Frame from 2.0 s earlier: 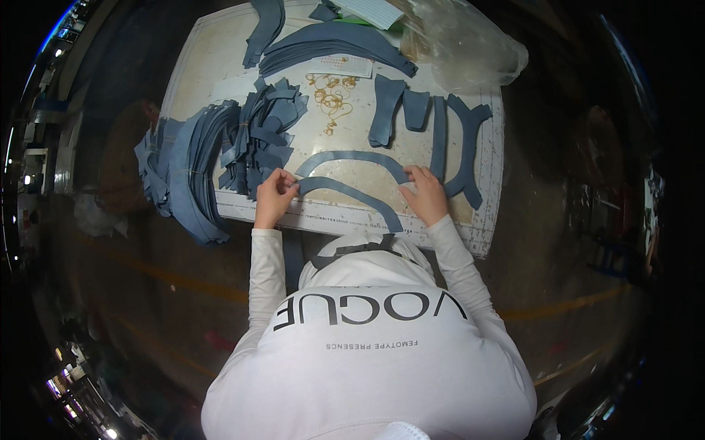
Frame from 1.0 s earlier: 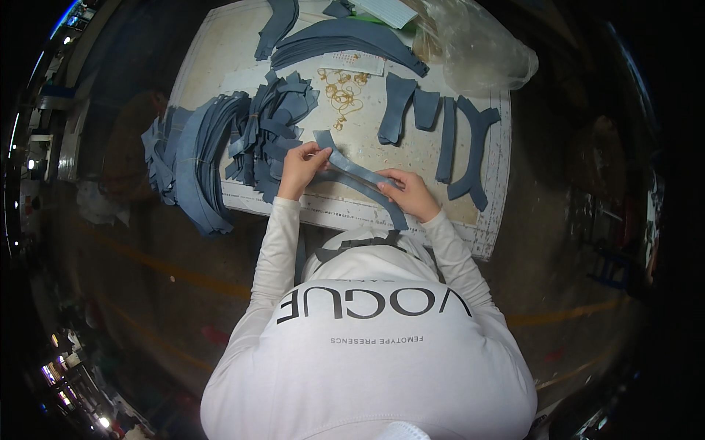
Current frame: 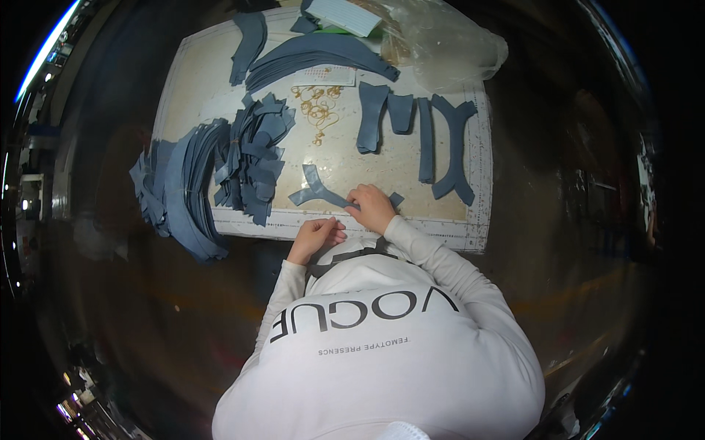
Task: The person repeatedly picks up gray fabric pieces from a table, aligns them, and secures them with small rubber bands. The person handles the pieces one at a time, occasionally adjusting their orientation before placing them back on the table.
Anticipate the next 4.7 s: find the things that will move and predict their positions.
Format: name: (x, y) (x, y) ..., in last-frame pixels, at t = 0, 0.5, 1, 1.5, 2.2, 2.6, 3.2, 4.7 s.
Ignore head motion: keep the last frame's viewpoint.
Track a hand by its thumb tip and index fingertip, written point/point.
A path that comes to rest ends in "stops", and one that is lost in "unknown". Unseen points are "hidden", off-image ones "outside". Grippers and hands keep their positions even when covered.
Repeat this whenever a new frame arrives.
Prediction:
curved gray fabric strip: (339, 201) (392, 172) (466, 146) (462, 149) (456, 148) stops
curved gray fabric strip: (343, 203) (385, 174) (457, 147) (455, 151) (450, 150) (450, 150) (455, 149) hidden
left hand: (334, 217)/(343, 228) (368, 150)/(369, 156) (435, 128)/(432, 120) (443, 187)/(443, 164) (396, 201)/(399, 192) (354, 196)/(358, 189) (358, 197)/(362, 193) (234, 188)/(234, 181)
right hand: (350, 209)/(351, 203) (407, 193)/(398, 180) (456, 166)/(456, 146) (464, 150)/(468, 138) (456, 115)/(466, 99) (459, 112)/(476, 99) (454, 173)/(462, 153) (455, 133)/(464, 116)

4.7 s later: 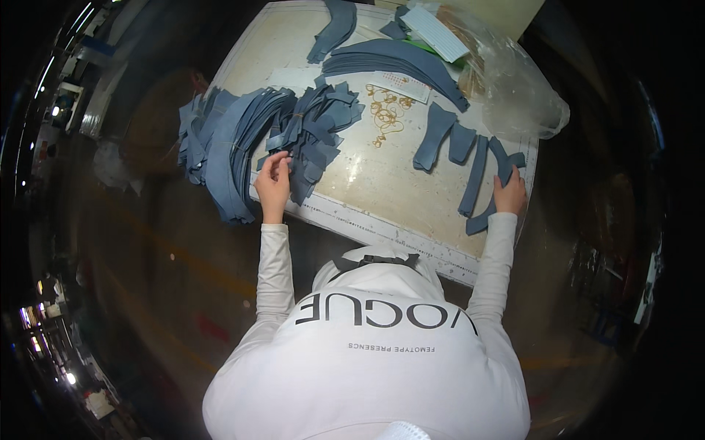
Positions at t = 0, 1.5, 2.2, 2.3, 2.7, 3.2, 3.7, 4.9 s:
straight gray fabric strip: hidden hidden hidden hidden (338, 138) (371, 155) (378, 156) (411, 160)
left hand: (284, 159)/(286, 153) (341, 147)/(353, 158) (321, 129)/(335, 140) (293, 125)/(311, 133) (328, 131)/(345, 134) (340, 162)/(333, 159) (345, 189)/(337, 191) (368, 174)/(360, 158)
right hand: (500, 178)/(514, 165) (359, 195)/(366, 188) (368, 222)/(375, 218) (375, 227)/(382, 224) (383, 162)/(385, 151) (398, 204)/(398, 195) (373, 175)/(384, 152) (391, 193)/(398, 166)

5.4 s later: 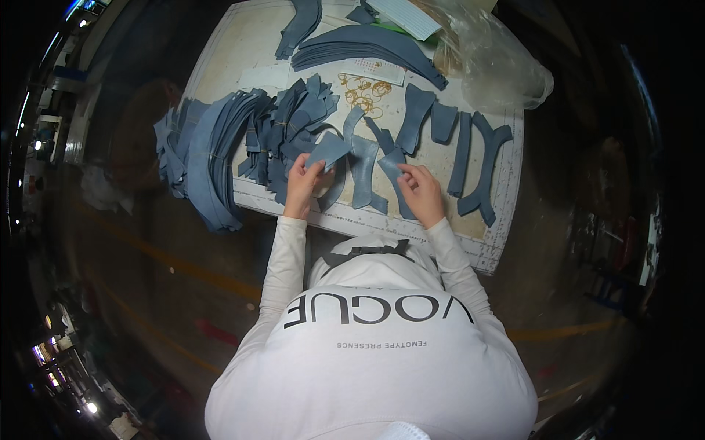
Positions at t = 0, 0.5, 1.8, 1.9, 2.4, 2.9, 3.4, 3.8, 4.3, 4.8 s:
straight gray fabric strip: (387, 144) (387, 144) (387, 144) (387, 144) (387, 144) (387, 144) (387, 144) (387, 144) (387, 144) (400, 159)
flared gray fabric piece: hidden hidden (365, 188) (360, 188) (364, 174) (368, 171) (412, 119) stops
flared gray fabric piece: hidden hidden hidden (347, 177) (320, 178) (347, 171) (348, 178) (332, 175) (341, 172) (350, 169)
short tapered gray fabric piece: (328, 151) (355, 191) (337, 183) (330, 181) (302, 179) (332, 174) (326, 175) (309, 174) (316, 171) (324, 168)
left hand: (322, 161)/(321, 153) (340, 181)/(353, 187) (349, 180)/(355, 176) (347, 182)/(347, 172) (319, 183)/(323, 168) (355, 182)/(351, 164) (346, 183)/(350, 173) (329, 179)/(334, 168) unknown
right hand: (399, 181)/(400, 165) (366, 186)/(372, 186) (369, 181)/(370, 174) (364, 178)/(366, 168) (369, 175)/(365, 152) (371, 185)/(369, 152) (420, 110)/(424, 91) (415, 103)/(418, 88) (412, 100)/(416, 84) (394, 180)/(395, 178)

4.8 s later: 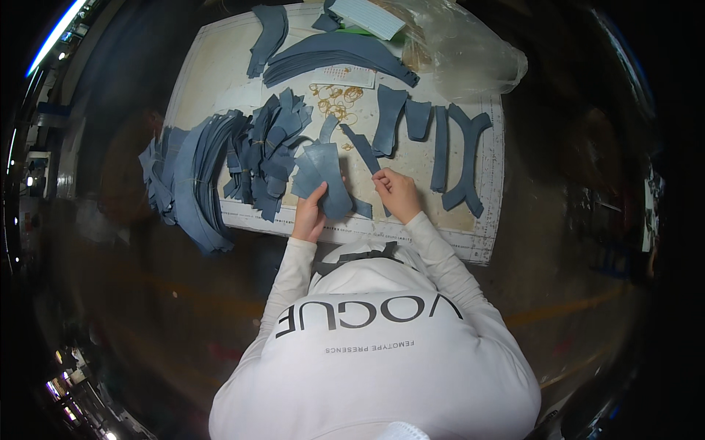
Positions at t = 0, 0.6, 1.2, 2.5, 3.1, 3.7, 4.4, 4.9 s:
straight gray fabric strip: (372, 164) (363, 165) (346, 165) stops
curved gray fabric strip: (300, 173) (300, 173) (325, 213) (329, 200) (311, 170) stops
flared gray fabric piece: (331, 178) (284, 192) (327, 201) (319, 197) (317, 202) (329, 185) (333, 186) (343, 183)
flared gray fabric piece: hidden hidden (311, 202) hidden hidden hidden hidden (292, 196)
short tapered gray fabric piece: (305, 180) (265, 195) (305, 195) (298, 189) hidden hidden (284, 206) (284, 206)
left hand: (325, 184)/(329, 171) (285, 192)/(283, 182) (317, 200)/(315, 194) (306, 196)/(303, 190) (314, 196)/(304, 186) (309, 181)/(314, 175) (311, 176)/(324, 177) (326, 156)/(333, 167)
right hand: (376, 184)/(377, 181) (382, 172)/(380, 159) (353, 203)/(353, 191) (347, 195)/(353, 185) (330, 196)/(319, 177) (338, 174)/(337, 173) (339, 180)/(348, 189) (350, 177)/(355, 187)

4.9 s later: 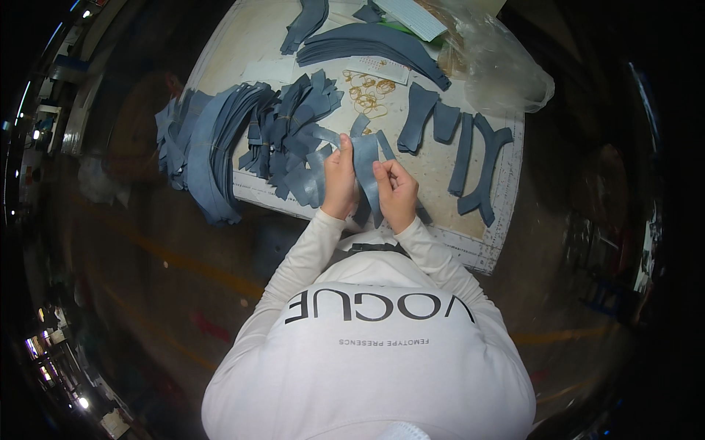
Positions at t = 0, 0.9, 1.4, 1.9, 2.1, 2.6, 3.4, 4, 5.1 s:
flared gray fabric piece: (367, 170) (377, 172) (375, 187) (370, 187) (357, 185) (353, 188) (365, 193) (355, 174) (355, 174)
flared gray fabric piece: (317, 170) (317, 170) (317, 170) (317, 170) (317, 170) (317, 170) (351, 171) (350, 177) (352, 163)
short tapered gray fabric piece: (301, 186) (301, 186) (301, 186) (301, 186) (301, 186) (301, 186) (331, 169) (326, 170) (320, 152)
left hand: (355, 141)/(360, 153) (371, 174)/(360, 178) (374, 179)/(365, 189) (366, 189)/(367, 188) (356, 191)/(352, 173) (296, 187)/(287, 185) (350, 178)/(345, 167) (330, 167)/(344, 172) (339, 162)/(334, 151)
right hand: (375, 165)/(378, 176) (372, 167)/(384, 171) (380, 162)/(382, 184) (380, 156)/(383, 176) (378, 157)/(373, 160) (365, 180)/(363, 166) (364, 178)/(364, 172) (360, 181)/(361, 178) (381, 71)/(382, 65)

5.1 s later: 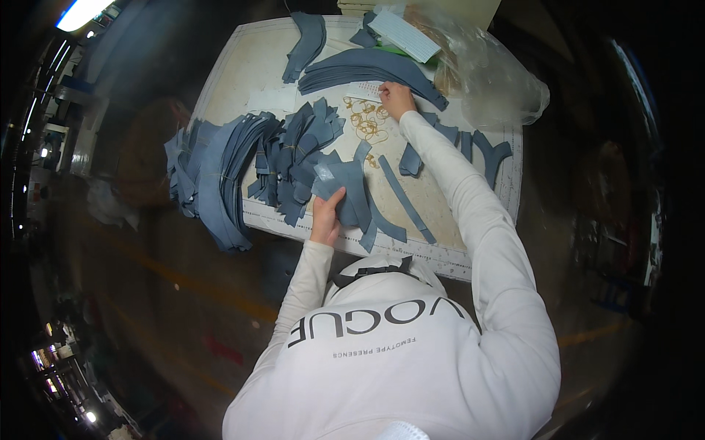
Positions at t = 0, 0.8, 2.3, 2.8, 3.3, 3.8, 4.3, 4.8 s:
flared gray fabric piece: (360, 199) (360, 199) (360, 199) (362, 184) (359, 190) (360, 195) (367, 188) (387, 194)
flared gray fabric piece: (354, 194) (342, 168) (342, 168) (342, 168) (342, 168) (342, 168) (337, 174) (336, 181)
small white sticker: hidden hidden hidden (369, 138) (369, 151) (369, 164) (369, 176) (386, 173)
left hand: (343, 189)/(338, 177) (330, 138)/(324, 128) (361, 98)/(363, 99) (366, 191)/(350, 183) (355, 193)/(345, 168) (357, 193)/(345, 167) (343, 189)/(334, 176) (347, 186)/(339, 177)
right hand: (380, 95)/(380, 89) (365, 101)/(368, 95) (368, 93)/(371, 92) (374, 139)/(376, 135) (376, 178)/(373, 176) (370, 184)/(367, 178) (376, 182)/(376, 181) (393, 184)/(393, 173)

